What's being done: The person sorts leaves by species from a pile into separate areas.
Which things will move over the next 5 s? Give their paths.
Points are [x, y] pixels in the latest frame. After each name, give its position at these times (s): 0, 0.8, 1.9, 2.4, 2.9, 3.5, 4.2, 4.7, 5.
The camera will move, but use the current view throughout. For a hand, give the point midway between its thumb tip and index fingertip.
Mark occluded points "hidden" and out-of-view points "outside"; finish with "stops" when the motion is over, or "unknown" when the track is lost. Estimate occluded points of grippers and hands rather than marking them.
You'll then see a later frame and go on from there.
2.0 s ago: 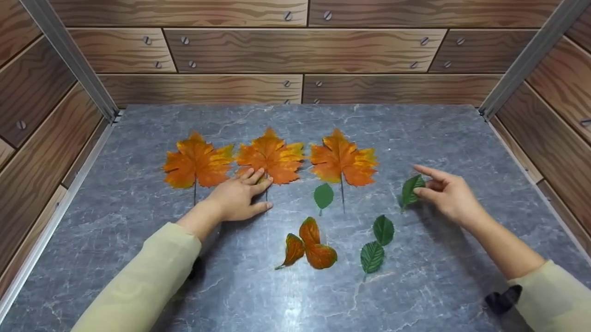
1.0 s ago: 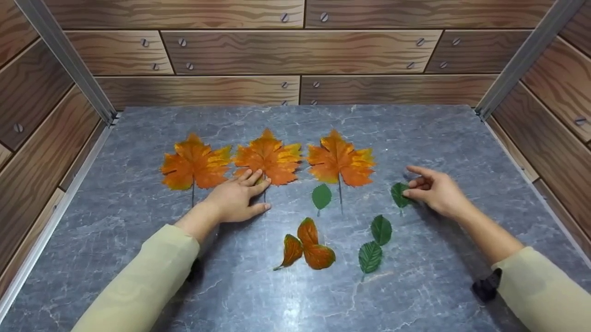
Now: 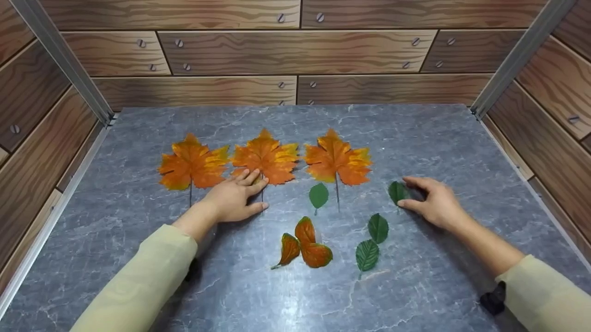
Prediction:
dark green leaf: [378, 228] [378, 228] [378, 228] [378, 228] [379, 228] [380, 216] [378, 200] stops
right hand: [407, 194] [407, 206] stops

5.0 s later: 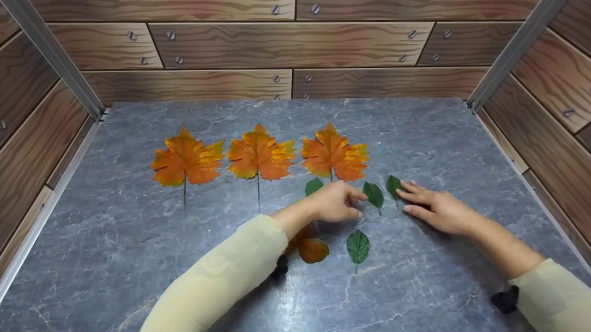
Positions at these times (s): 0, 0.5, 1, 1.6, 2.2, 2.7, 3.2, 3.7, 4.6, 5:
green leaf with pale veins: [357, 246] [357, 246] [359, 247] [359, 246] [357, 244] [357, 242] [363, 231] [354, 195] stops
left hand: [372, 210] [369, 232] [368, 237] [367, 241] [366, 243] [364, 243] [372, 227] [361, 200] [356, 197] [335, 185]

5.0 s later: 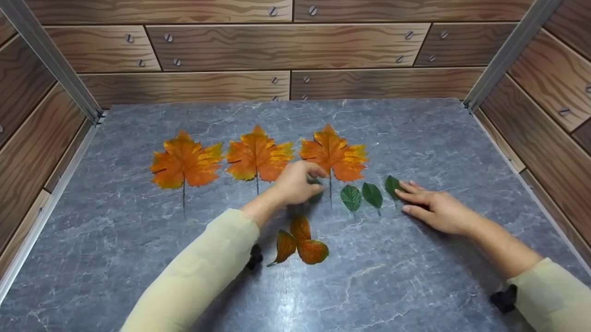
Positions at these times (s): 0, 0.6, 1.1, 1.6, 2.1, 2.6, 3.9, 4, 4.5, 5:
smooth light green leaf: [315, 192] [315, 189] [316, 189] [316, 190] [317, 192] [332, 199] [324, 197] stops
small orange leaf with green edge: [285, 245] [285, 245] [285, 245] [285, 245] [285, 245] [285, 245] [285, 245] [285, 245] [285, 247] [267, 236]
left hand: [334, 186] [327, 194] [327, 194] [326, 194] [328, 196] [342, 196] [306, 210] [299, 218] [297, 244] [276, 235]

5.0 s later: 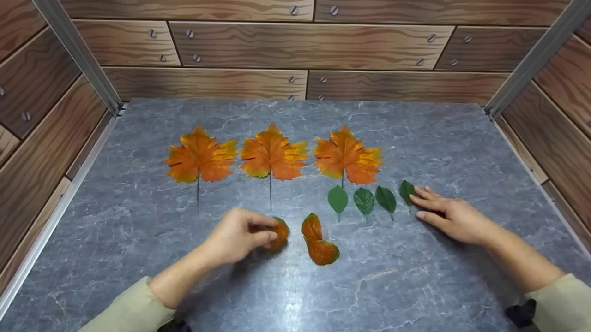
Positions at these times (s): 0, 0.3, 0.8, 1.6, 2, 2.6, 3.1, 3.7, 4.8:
small orange leaf with green edge: [278, 234] [241, 213] [218, 205] stops
left hand: [288, 234] [253, 214] [231, 203] [231, 231] stops

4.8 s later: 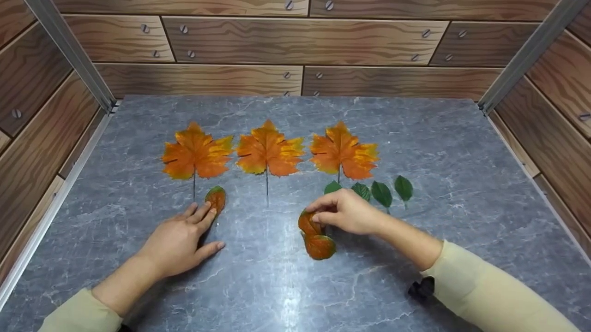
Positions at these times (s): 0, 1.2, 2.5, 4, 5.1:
narrow curled orange leaf: [308, 222] [248, 193] [239, 201] stops
broad oval orange leaf: [319, 247] [319, 247] [319, 247] [319, 247] [298, 216]
right hand: [317, 219] [264, 194] [256, 200] [332, 242] [311, 214]

